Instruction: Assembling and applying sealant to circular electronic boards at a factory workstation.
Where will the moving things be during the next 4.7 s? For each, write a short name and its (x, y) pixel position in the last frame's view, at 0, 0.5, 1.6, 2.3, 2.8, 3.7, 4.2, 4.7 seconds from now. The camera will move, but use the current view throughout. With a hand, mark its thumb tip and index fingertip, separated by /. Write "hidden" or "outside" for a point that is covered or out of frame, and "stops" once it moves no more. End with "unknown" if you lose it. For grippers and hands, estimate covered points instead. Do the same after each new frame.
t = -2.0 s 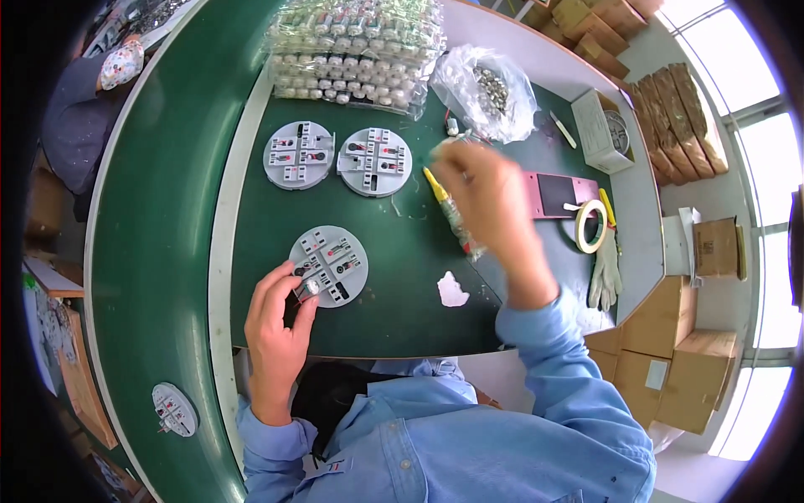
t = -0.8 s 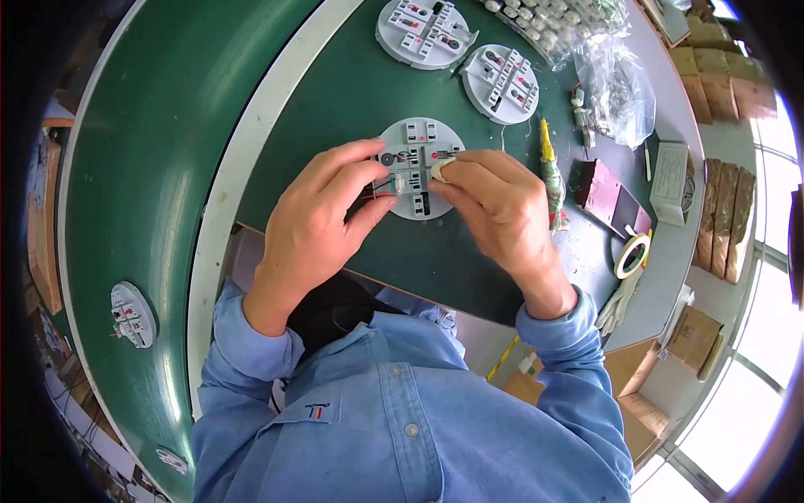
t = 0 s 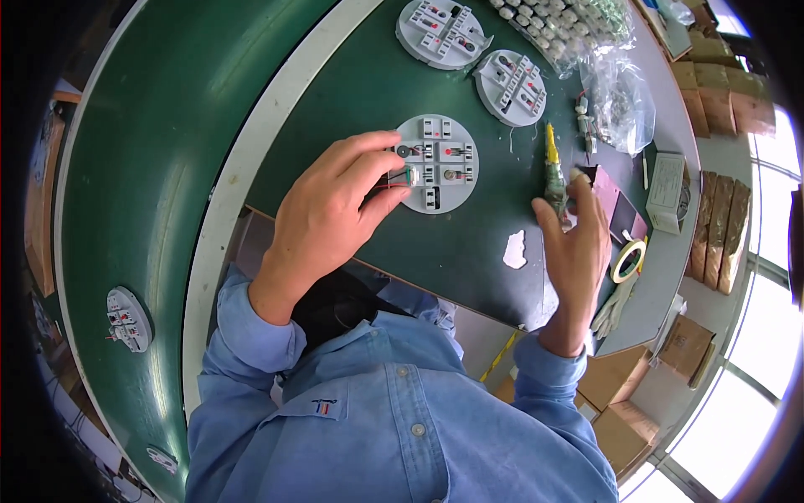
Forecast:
round grey circuit housing: (433, 163) (433, 163) (433, 163) (433, 163) (433, 163) (415, 202) (411, 208) (405, 199)
taped tool with yellow end and red band: (554, 181) (500, 185) (525, 176) (524, 190) (534, 198) stops
left hand: (396, 190)/(392, 164) (399, 202)/(401, 147) (404, 192)/(406, 131) (430, 188)/(443, 177) (403, 211)/(420, 154) (404, 124)/(402, 172) (399, 133)/(400, 178) (382, 135)/(393, 163)
right hand: (552, 204)/(574, 176) (433, 196)/(464, 150) (459, 183)/(488, 152) (507, 214)/(537, 195) (514, 225)/(565, 189) (481, 183)/(448, 164) stops

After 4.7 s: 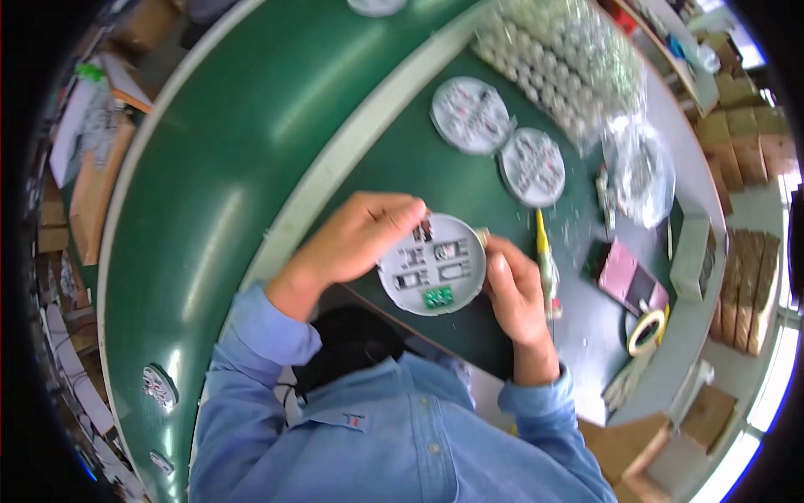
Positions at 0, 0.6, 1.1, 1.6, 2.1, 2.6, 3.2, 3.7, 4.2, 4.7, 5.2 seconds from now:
round grey circuit housing: (432, 264) (225, 128) (212, 150) (200, 172) stops
round grey circuit housing: (377, 4) (377, 4) (342, 19) (371, 130) (432, 235) (446, 227) stops
taped tool with yellow end and red band: (548, 269) (548, 269) (548, 269) (548, 269) (548, 269) (548, 269) (548, 269) (548, 269) (548, 269) (618, 284) (480, 234)
small cylindrical wired component: hidden hidden hidden hidden hidden (491, 285) (485, 261) (413, 245) (415, 249) (423, 231) (423, 231)
left hand: (417, 208)/(425, 232) (260, 117)/(250, 94) outside (324, 99)/(326, 95) (383, 227)/(390, 217) (422, 273)/(426, 207) (414, 274)/(416, 197) (426, 272)/(420, 188) (427, 272)/(419, 192) (430, 266)/(425, 190) (433, 262)/(424, 192)
right hand: (496, 260)/(471, 238) (480, 258)/(459, 242) (458, 275)/(439, 257) (455, 275)/(450, 252) (595, 176)/(607, 172) (496, 293)/(500, 275) (484, 277)/(498, 245) (431, 257)/(425, 240) (432, 260)/(418, 235) (568, 286)/(592, 267) (431, 256)/(448, 216)

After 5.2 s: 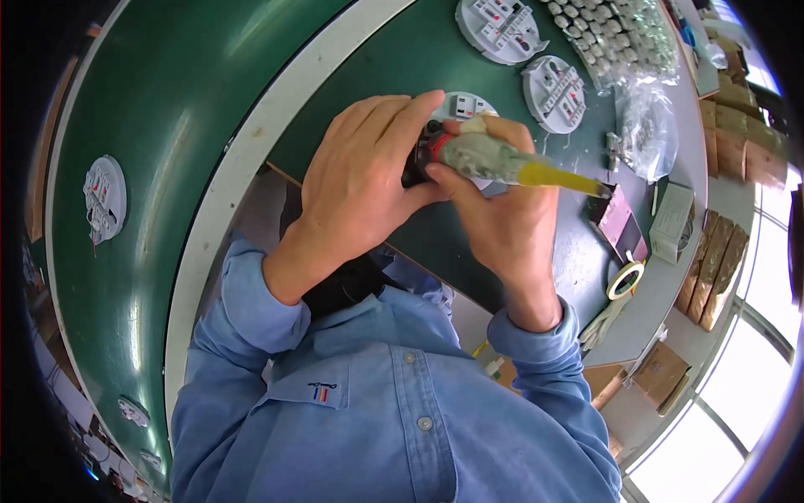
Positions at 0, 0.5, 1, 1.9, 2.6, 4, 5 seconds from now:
taped tool with yellow end and red band: (496, 161) (590, 206) (550, 217) (550, 217) (550, 217) (569, 180) (568, 225)
left hand: (428, 189)/(432, 103) (422, 181)/(435, 103) (406, 175)/(426, 127) (406, 185)/(425, 135) (420, 190)/(434, 126) (414, 190)/(431, 134) (459, 166)/(483, 132)
right hand: (432, 181)/(460, 135) (552, 208)/(575, 193) (617, 194)/(630, 182) (629, 118)/(626, 112) (595, 156)/(600, 133) (556, 183)/(587, 153) (566, 209)/(586, 198)

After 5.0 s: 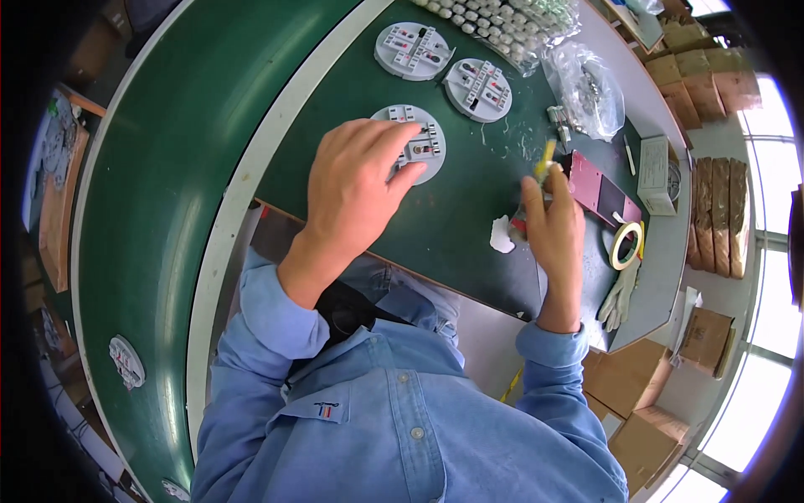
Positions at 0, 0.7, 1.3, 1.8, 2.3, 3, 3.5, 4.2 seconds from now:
round grey circuit housing: (407, 143) (407, 143) (398, 144) (415, 155) (405, 147) (404, 148) (404, 148) (415, 170)
small cylindrical wired component: hidden hidden (367, 154) (382, 148) (378, 151) hidden hidden hidden
left hand: (408, 165)/(413, 129) (409, 157)/(411, 143) (397, 166)/(396, 129) (395, 193)/(387, 133) (407, 178)/(408, 132) (407, 163)/(415, 147) (415, 166)/(419, 150) (381, 138)/(382, 145)
right hand: (526, 181)/(546, 167) (404, 196)/(429, 102) (403, 195)/(427, 99) (429, 200)/(430, 121) (412, 205)/(432, 112) (404, 197)/(423, 105) (407, 205)/(428, 107) (450, 136)/(430, 158)

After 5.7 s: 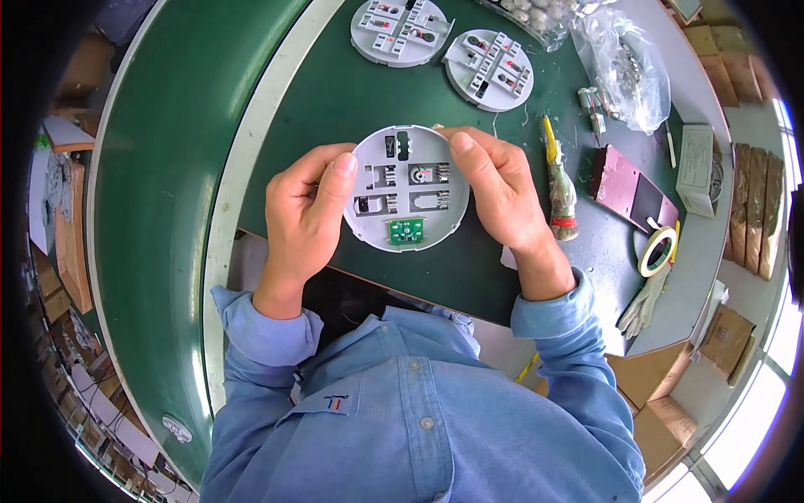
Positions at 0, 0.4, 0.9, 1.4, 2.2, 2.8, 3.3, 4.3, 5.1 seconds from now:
round grey circuit housing: (403, 189) (372, 170) (168, 117) (101, 370) stops
slim white utility knife: (671, 146) (671, 146) (671, 146) (671, 146) (696, 162) outside outside outside (598, 63)
left hand: (349, 156)/(364, 155) (316, 168)/(332, 155) (188, 139)/(170, 124) (312, 153)/(294, 113) outside outside outside outside outside
right hand: (456, 137)/(427, 149) (451, 141)/(419, 146) (411, 135)/(391, 135) (686, 162)/(687, 153) (686, 167)/(685, 166) (592, 17)/(573, 30) outside outside/(524, 0) (602, 50)/(579, 58)

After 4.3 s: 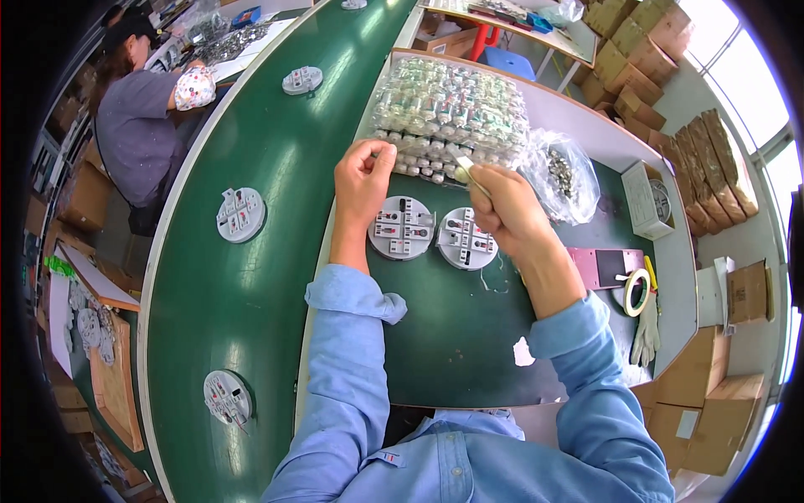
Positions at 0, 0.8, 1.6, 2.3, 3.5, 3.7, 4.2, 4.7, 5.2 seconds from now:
slim white utility knife: (475, 182) (533, 206) (519, 180) (547, 212) hidden hidden hidden hidden hidden
round grey circuit housing: (402, 228) (402, 228) (402, 228) (402, 228) (402, 228) (402, 228) (383, 248) (387, 256) (387, 256)
clear plastic wrapping strip: hidden hidden hidden (467, 192) (383, 142) (394, 154) (399, 193) (402, 193) (394, 193)
left hand: (393, 150)/(388, 150) (476, 163)/(471, 161) (468, 163)/(466, 164) (461, 187)/(452, 182) (386, 156)/(383, 152) (392, 158)/(390, 153) (383, 206)/(381, 203) (395, 198)/(385, 191) (476, 169)/(458, 170)
right hand: (474, 167)/(475, 184) (532, 193)/(520, 207) (516, 178)/(514, 190) (554, 226)/(542, 234) (556, 236)/(559, 219) (440, 150)/(425, 104) (427, 150)/(398, 90) (503, 187)/(507, 164) (496, 190)/(499, 167)

